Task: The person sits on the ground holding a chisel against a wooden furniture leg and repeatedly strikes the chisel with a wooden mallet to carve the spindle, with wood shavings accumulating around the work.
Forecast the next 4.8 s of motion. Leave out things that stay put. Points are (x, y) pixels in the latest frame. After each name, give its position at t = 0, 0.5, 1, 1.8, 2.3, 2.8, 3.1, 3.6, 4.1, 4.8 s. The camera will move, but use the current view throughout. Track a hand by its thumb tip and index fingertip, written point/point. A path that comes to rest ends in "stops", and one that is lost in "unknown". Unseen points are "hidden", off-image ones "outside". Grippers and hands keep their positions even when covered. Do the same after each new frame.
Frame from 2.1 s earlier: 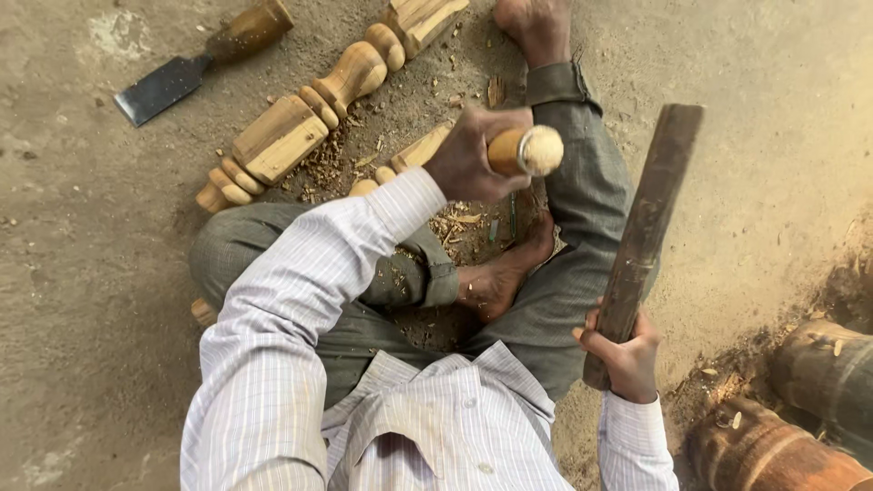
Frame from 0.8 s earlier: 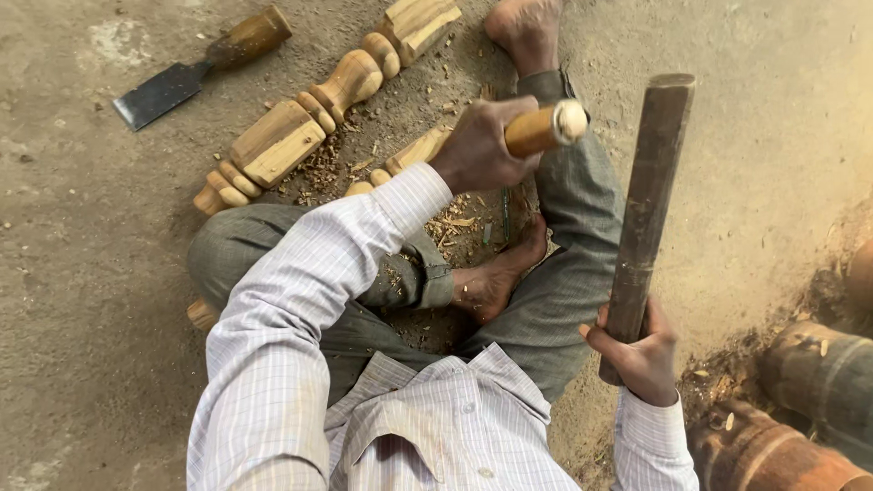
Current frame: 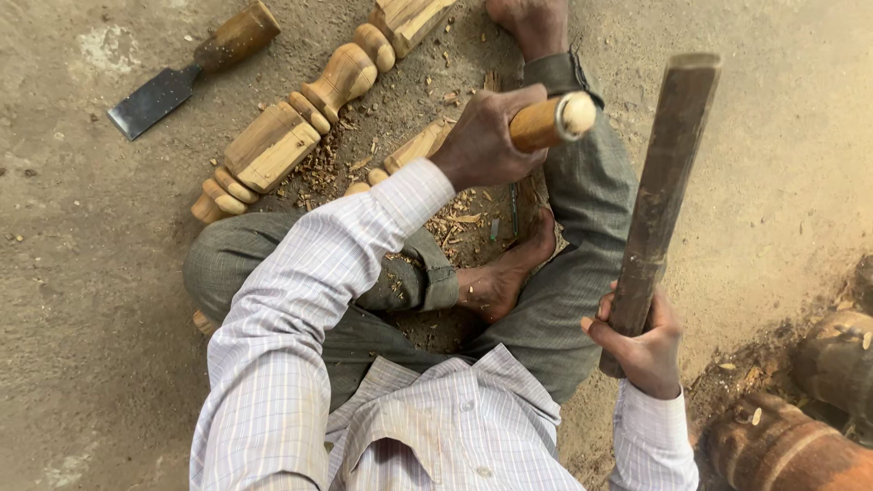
narrow chisel with metal-ringed wooden handle: (535, 125) (541, 126) (517, 116) (504, 108) (485, 149) (427, 194) (407, 193) (397, 205) (406, 211) (397, 208)
long wooden block mallet: (659, 211) (617, 147) (772, 243) (670, 250) (669, 251) (661, 252) (669, 255) (672, 257) (668, 256) (604, 177)
left hand: (551, 146)/(539, 123) (551, 147)/(552, 121) (560, 142)/(558, 107) (545, 131)/(534, 89) (520, 165)/(510, 132) (466, 175)/(453, 174) (456, 175)/(441, 166) (445, 184)/(424, 180) (448, 188)/(429, 186) (445, 179)/(421, 172)
right hand: (592, 328)/(616, 298) (613, 293)/(625, 258) (648, 306)/(672, 287) (591, 326)/(613, 306) (586, 327)/(610, 304) (580, 331)/(602, 308) (583, 340)/(602, 313) (584, 344)/(602, 316) (583, 343)/(600, 316) (607, 305)/(634, 261)

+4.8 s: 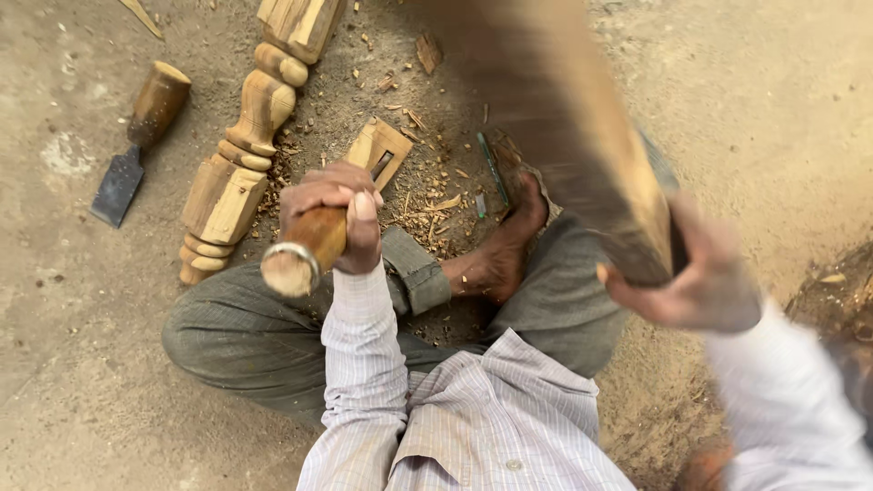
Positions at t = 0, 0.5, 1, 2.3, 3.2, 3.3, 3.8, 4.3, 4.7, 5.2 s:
narrow chisel with metal-ringed wooden handle: (321, 232) hidden hidden (354, 144) (349, 148) (357, 141) (360, 137) (369, 130) (372, 132) (376, 134)
long wooden block mallet: (566, 116) (326, 238) (340, 206) (706, 198) (366, 127) (419, 79) (582, 117) (602, 148) (331, 174) (395, 81)
left hand: (365, 184)/(338, 184) (398, 149)/(374, 143) (399, 130)/(376, 125) (394, 107)/(372, 101) (399, 96)/(377, 86) (396, 99)/(373, 90) (403, 96)/(378, 84) (413, 91)/(386, 73) (427, 86)/(400, 65) (429, 94)/(399, 67)
right hand: (604, 269)/(625, 210) (588, 263)/(602, 185) (574, 289)/(624, 214) (616, 288)/(676, 251) (588, 225)/(598, 174) (631, 233)/(675, 199) (673, 253)/(729, 214) (691, 272)/(763, 246) (591, 230)/(594, 213) (583, 259)/(616, 196)

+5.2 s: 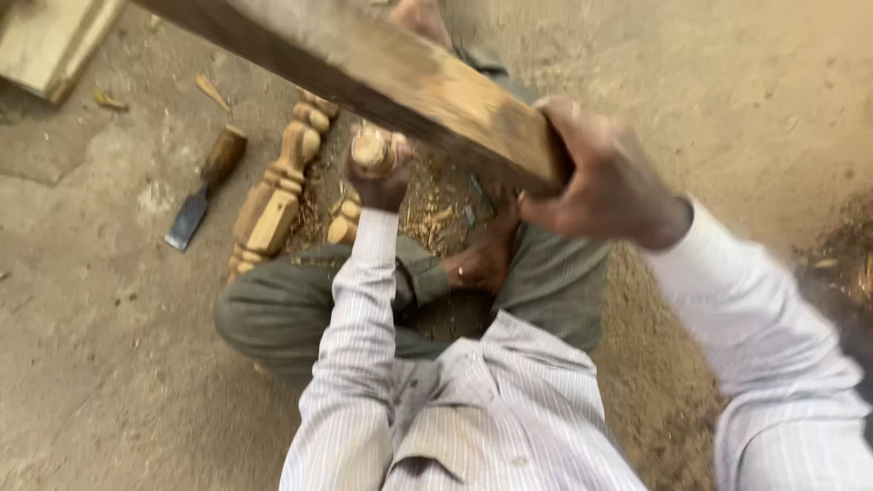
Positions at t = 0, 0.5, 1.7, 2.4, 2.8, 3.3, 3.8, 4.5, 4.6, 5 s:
narrow chisel with metal-ringed wooden handle: (375, 154) (330, 225) (347, 211) (341, 235) hidden hidden hidden (401, 151) (403, 156) (413, 145)
long wooden block mallet: (368, 75) (558, 138) (595, 165) (338, 135) (313, 208) (344, 187) (370, 174) (543, 102) (439, 132) (454, 130)
left hand: (411, 123)/(388, 105) (344, 206)/(327, 203) (379, 191)/(360, 186) (385, 190)/(361, 174) (381, 191)/(355, 168) (376, 179)/(348, 150) (391, 160)/(364, 122) (438, 157)/(423, 133) (442, 154)/(421, 125) (445, 153)/(418, 122)
right hand: (512, 188)/(517, 132) (576, 251)/(591, 207) (583, 268)/(599, 238) (503, 202)/(502, 151) (507, 198)/(503, 154) (502, 191)/(497, 155) (525, 188)/(525, 164) (541, 216)/(546, 165) (550, 214)/(557, 168) (542, 216)/(544, 166)

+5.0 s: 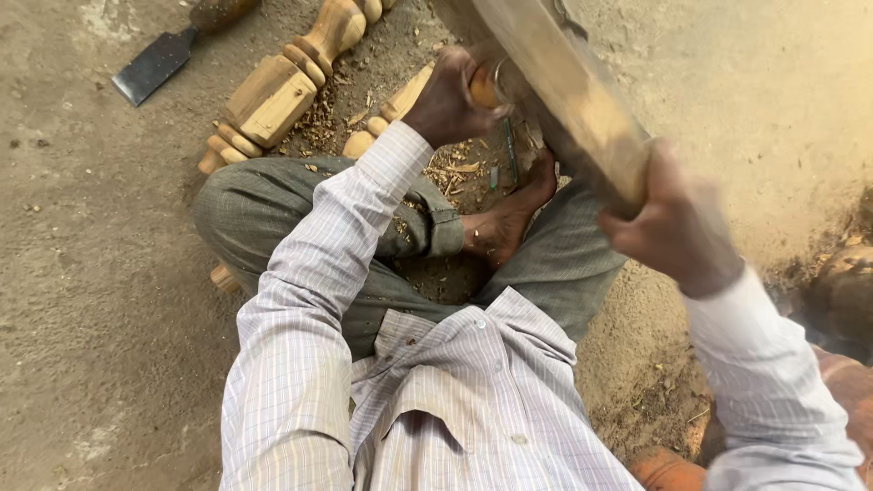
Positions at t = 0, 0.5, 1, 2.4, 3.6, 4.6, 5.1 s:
narrow chisel with metal-ringed wooden handle: (483, 87) (483, 97) (478, 83) (473, 80) outside (510, 64) (520, 49)
long wooden block mallet: (552, 89) (535, 85) (540, 72) (633, 146) (632, 197) stops
left hand: (510, 109)/(502, 64) (520, 108)/(518, 65) (516, 108)/(518, 61) (505, 88)/(504, 65) (506, 25)/outside (539, 81)/(533, 45) (540, 66)/(528, 33)
right hand: (607, 208)/(637, 159) (612, 208)/(634, 172) (620, 200)/(648, 163) (611, 260)/(638, 227) (591, 291)/(603, 268) (598, 285)/(625, 261) (597, 283)/(625, 260)

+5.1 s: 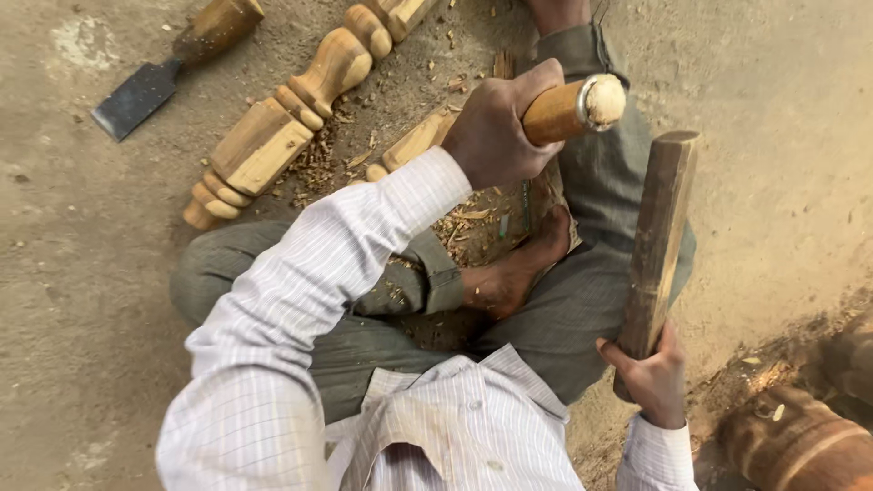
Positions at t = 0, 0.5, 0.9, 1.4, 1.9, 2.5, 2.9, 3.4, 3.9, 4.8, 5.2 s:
narrow chisel with metal-ringed wooden handle: (547, 116) (560, 81) (579, 83) (578, 95) (564, 101) (577, 81) (571, 62) (561, 104) (575, 87) (573, 95) (568, 99)
long wooden block mallet: (657, 259) (654, 263) (653, 261) (650, 261) (648, 260) (647, 262) (641, 257) (646, 254) (642, 258) (687, 152) (675, 155)
left hand: (568, 134)/(557, 102) (589, 104)/(575, 62) (583, 98)/(582, 58) (582, 116)/(576, 70) (568, 106)/(568, 74) (568, 99)/(561, 68) (608, 89)/(594, 34) (564, 124)/(567, 83) (574, 107)/(573, 70) (583, 113)/(579, 82) (578, 123)/(569, 89)
right hand: (602, 343)/(636, 322) (599, 344)/(635, 324) (600, 346)/(636, 325) (593, 352)/(611, 338) (593, 345)/(631, 325) (590, 347)/(626, 327) (586, 346)/(612, 330) (593, 346)/(608, 334) (589, 345)/(624, 326) (682, 278)/(701, 242) (662, 291)/(672, 253)

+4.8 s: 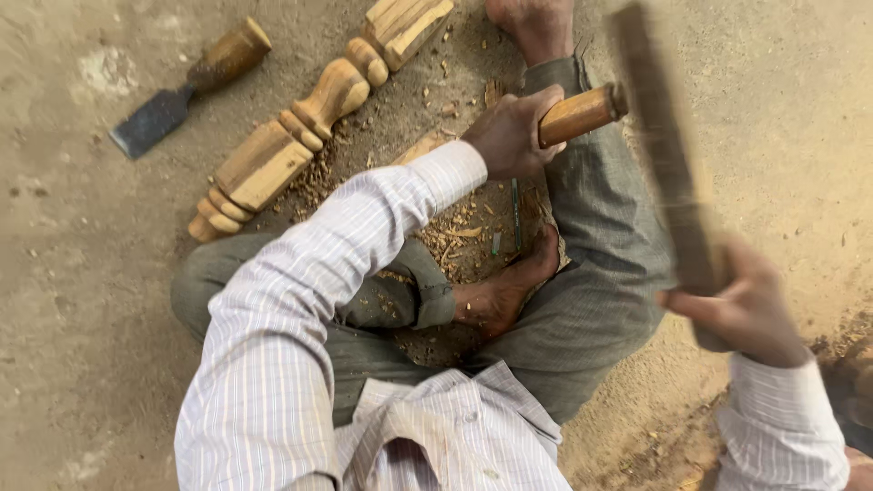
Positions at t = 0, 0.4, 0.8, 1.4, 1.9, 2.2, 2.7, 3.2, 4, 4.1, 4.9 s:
narrow chisel with metal-ringed wooden handle: (559, 121) (554, 125) (448, 193) (456, 188) (465, 169) (475, 163) (489, 158) (556, 132) (556, 121) (557, 119) (440, 209)
long wooden block mallet: (667, 175) (660, 178) (702, 237) (687, 209) (540, 182) outside (683, 256) (678, 263) (816, 140) (840, 241) (681, 240)
left hand: (569, 138)/(565, 110) (564, 147)/(556, 116) (496, 216)/(478, 170) (482, 218)/(480, 183) (495, 189)/(500, 157) (496, 181)/(493, 153) (532, 191)/(509, 150) (578, 165)/(569, 129) (565, 152)/(562, 119) (566, 153)/(563, 117) (481, 255)/(473, 206)
right hand: (667, 296)/(684, 261) (652, 310)/(661, 273) (622, 338)/(637, 306) (602, 340)/(626, 300) (615, 317)/(634, 273) (834, 445)/outside (606, 342)/(630, 316) (599, 347)/(622, 321) (705, 280)/(713, 251) (773, 255)/(770, 240) (613, 340)/(630, 309)

